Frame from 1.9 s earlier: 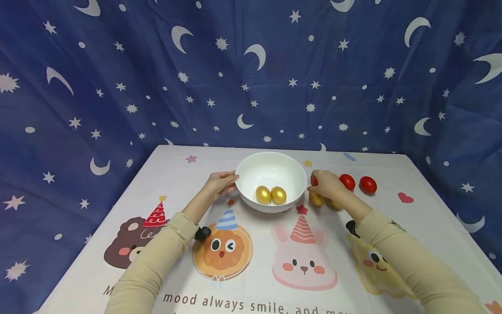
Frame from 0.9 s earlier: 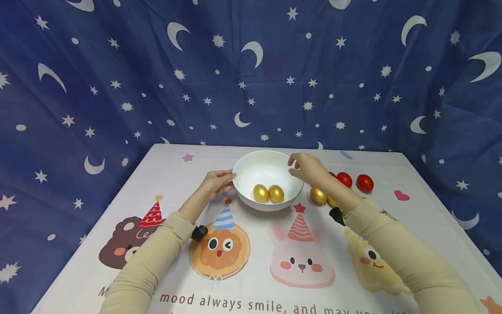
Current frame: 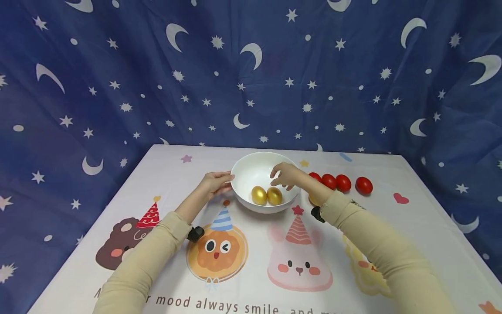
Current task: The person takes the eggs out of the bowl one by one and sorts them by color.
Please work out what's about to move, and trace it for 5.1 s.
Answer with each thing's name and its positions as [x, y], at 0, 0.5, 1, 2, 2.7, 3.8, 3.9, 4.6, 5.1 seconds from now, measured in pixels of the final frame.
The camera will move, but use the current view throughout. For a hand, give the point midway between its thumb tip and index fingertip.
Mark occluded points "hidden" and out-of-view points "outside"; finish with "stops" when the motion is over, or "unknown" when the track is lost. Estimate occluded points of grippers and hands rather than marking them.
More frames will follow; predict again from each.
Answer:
golden egg: [275, 196] [275, 196] [274, 197] [276, 189] [278, 184] [296, 190] [298, 191] [319, 202] [344, 199]
right hand: [271, 182] [268, 188] [268, 190] [270, 185] [275, 182] [295, 187] [297, 188] [318, 197] [341, 196]

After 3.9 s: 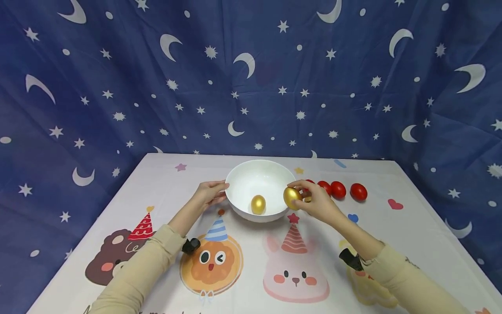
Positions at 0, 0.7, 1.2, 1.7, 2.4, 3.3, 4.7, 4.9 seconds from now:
golden egg: [293, 198] [314, 208] [339, 206] [348, 205] [344, 207] stops
right hand: [292, 194] [312, 204] [336, 202] [343, 201] [339, 204] [340, 199] [329, 186] [323, 186]

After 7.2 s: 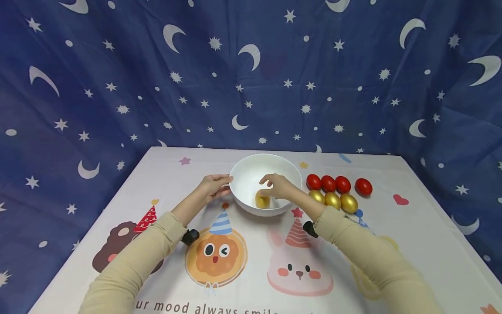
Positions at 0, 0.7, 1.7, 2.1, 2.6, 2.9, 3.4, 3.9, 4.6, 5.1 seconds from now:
golden egg: [262, 199] [261, 199] [271, 190] [280, 187] [292, 187] [309, 189] [333, 194] [353, 201] [372, 200] hidden
right hand: [259, 188] [254, 195] [266, 188] [274, 185] [287, 185] [303, 187] [329, 192] [350, 196] [367, 198] unknown

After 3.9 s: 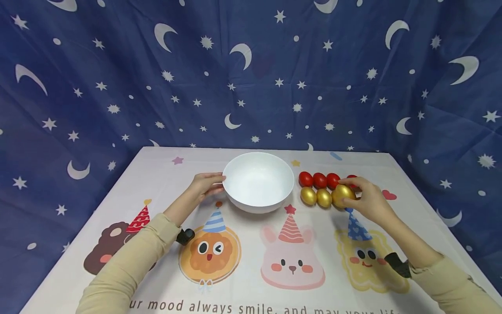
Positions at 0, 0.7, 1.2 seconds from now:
golden egg: [343, 196] [362, 196] hidden
right hand: [340, 192] [356, 193] unknown

